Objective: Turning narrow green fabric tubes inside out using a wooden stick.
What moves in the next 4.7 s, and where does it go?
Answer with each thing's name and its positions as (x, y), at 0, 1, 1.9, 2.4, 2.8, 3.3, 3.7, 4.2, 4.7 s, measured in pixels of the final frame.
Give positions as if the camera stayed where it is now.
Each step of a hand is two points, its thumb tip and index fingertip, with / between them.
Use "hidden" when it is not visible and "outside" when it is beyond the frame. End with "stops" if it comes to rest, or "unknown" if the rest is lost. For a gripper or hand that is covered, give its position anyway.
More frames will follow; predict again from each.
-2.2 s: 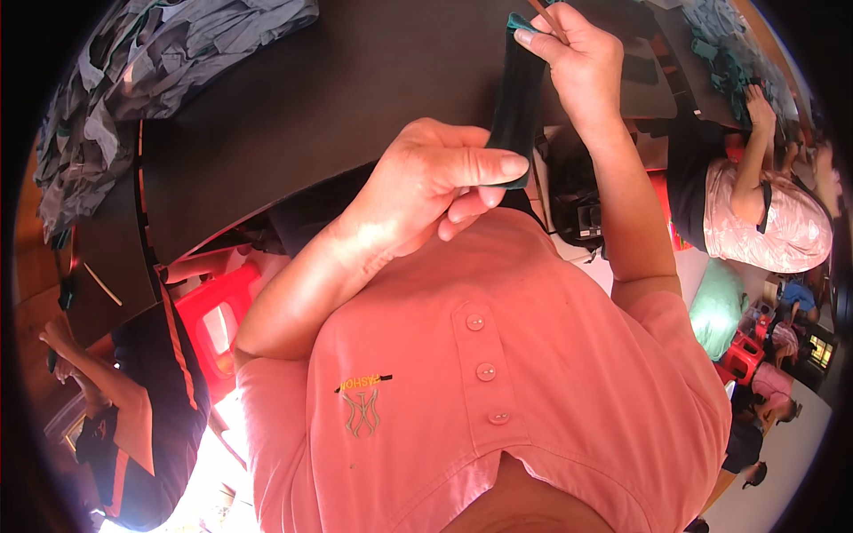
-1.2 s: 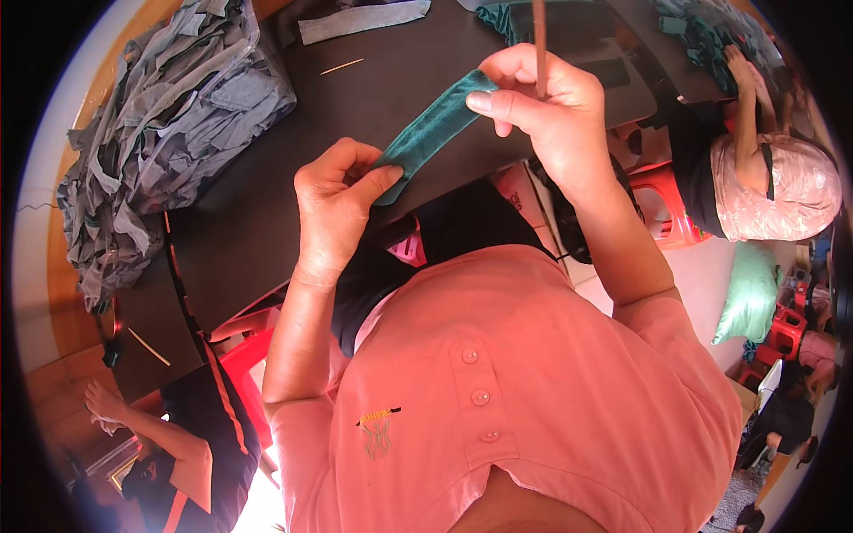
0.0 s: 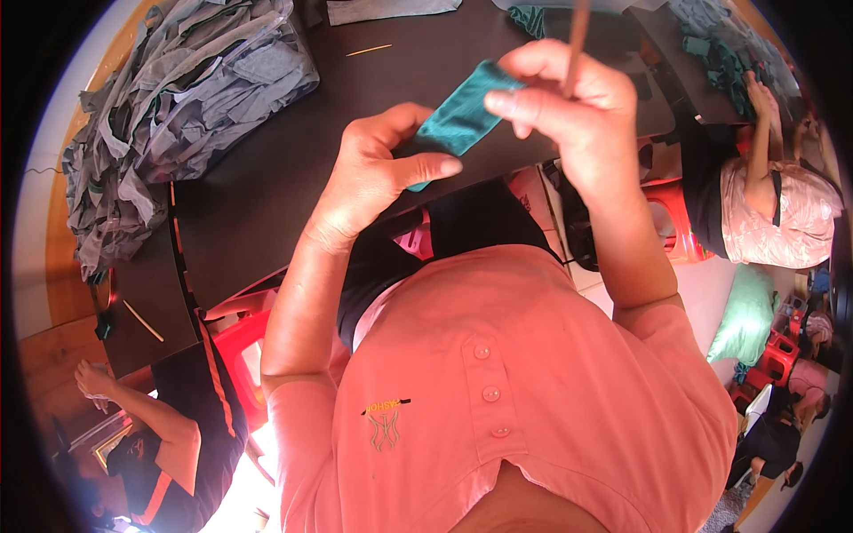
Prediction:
green velvet fabric tube: (457, 120) (454, 101) (442, 95) (464, 120) (476, 126) (467, 158) (464, 160) (466, 160) (463, 172)
brown wooden stick: (574, 64) (491, 189) (483, 175) (501, 153) (515, 149) hidden hidden hidden hidden
left hand: (458, 160)/(451, 138) (418, 128)/(415, 127) (423, 140)/(418, 128) (462, 153)/(471, 141) (402, 132)/(382, 50) (427, 133)/(447, 126) (398, 150)/(416, 109) (408, 139)/(439, 118) (419, 152)/(441, 128)
right hand: (494, 96)/(498, 79) (521, 201)/(505, 197) (497, 188)/(485, 171) (513, 161)/(503, 138) (524, 162)/(524, 142) (507, 184)/(506, 151) (500, 185)/(487, 154) (504, 185)/(494, 148) (499, 199)/(485, 167)

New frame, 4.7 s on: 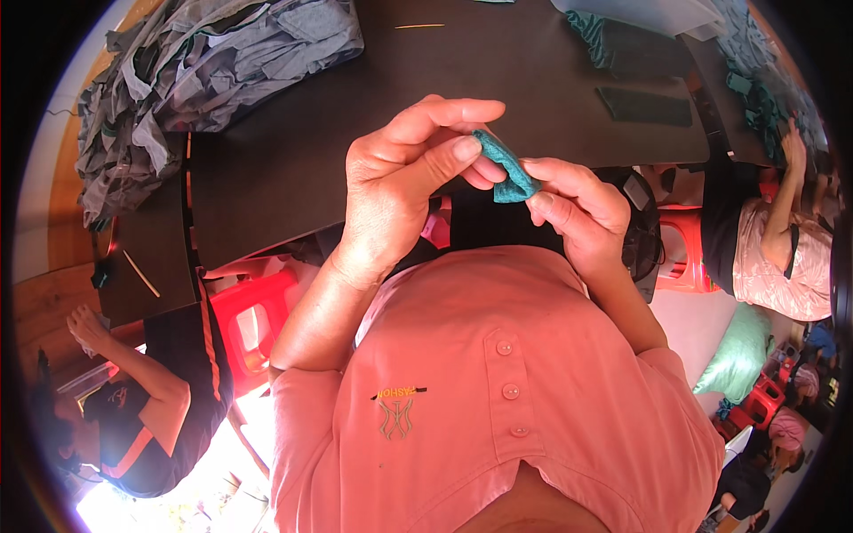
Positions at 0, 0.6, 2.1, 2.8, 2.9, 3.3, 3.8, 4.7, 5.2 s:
green velvet fabric tube: (508, 168) (505, 170) (503, 199) (507, 200) (507, 201) (505, 201) (506, 210) (497, 187) (505, 180)
left hand: (469, 140)/(494, 119) (463, 145)/(489, 133) (479, 150)/(483, 135) (484, 160)/(485, 145) (486, 158)/(488, 143) (485, 153)/(492, 140) (483, 163)/(496, 165) (474, 162)/(488, 159) (493, 163)/(498, 151)
right hand: (535, 202)/(528, 167) (536, 198)/(528, 169) (532, 218)/(519, 184) (531, 216)/(523, 186) (532, 217)/(522, 185) (536, 212)/(511, 185) (536, 216)/(517, 192) (525, 204)/(513, 178) (526, 198)/(518, 172)

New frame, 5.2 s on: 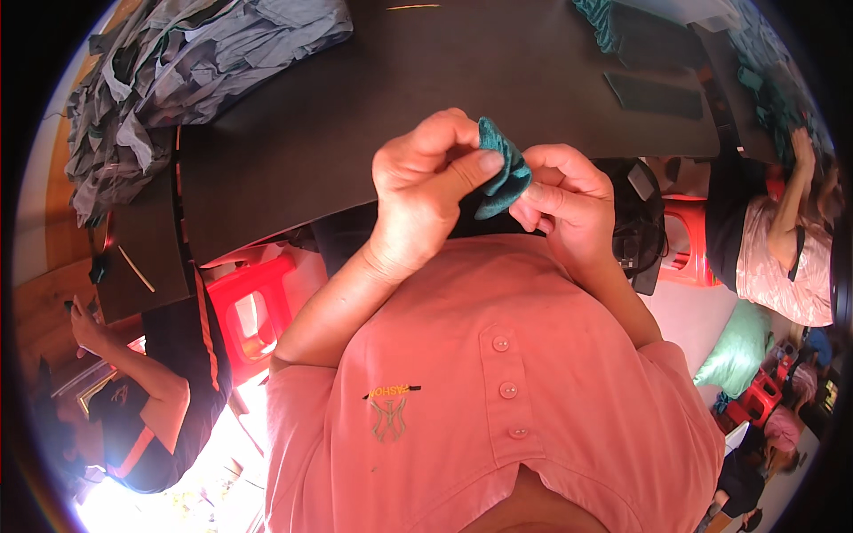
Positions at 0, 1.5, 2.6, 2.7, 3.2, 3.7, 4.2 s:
green velvet fabric tube: (503, 169) (510, 84) (504, 141) (520, 145) (611, 138) (666, 102) (658, 95)
brown wooden stick: hidden (619, 90) (571, 146) (583, 152) (685, 196) (719, 83) (714, 126)
left hand: (490, 151)/(495, 139) (477, 160)/(480, 105) (436, 196)/(458, 186) (445, 193)/(463, 180) (567, 108)/(567, 96) (618, 81)/(609, 79) (616, 126)/(640, 94)
right hand: (526, 188)/(517, 160) (597, 82)/(566, 68) (557, 133)/(572, 132) (569, 137)/(586, 138) (655, 174)/(653, 154) (702, 99)/(708, 101) (692, 94)/(697, 98)

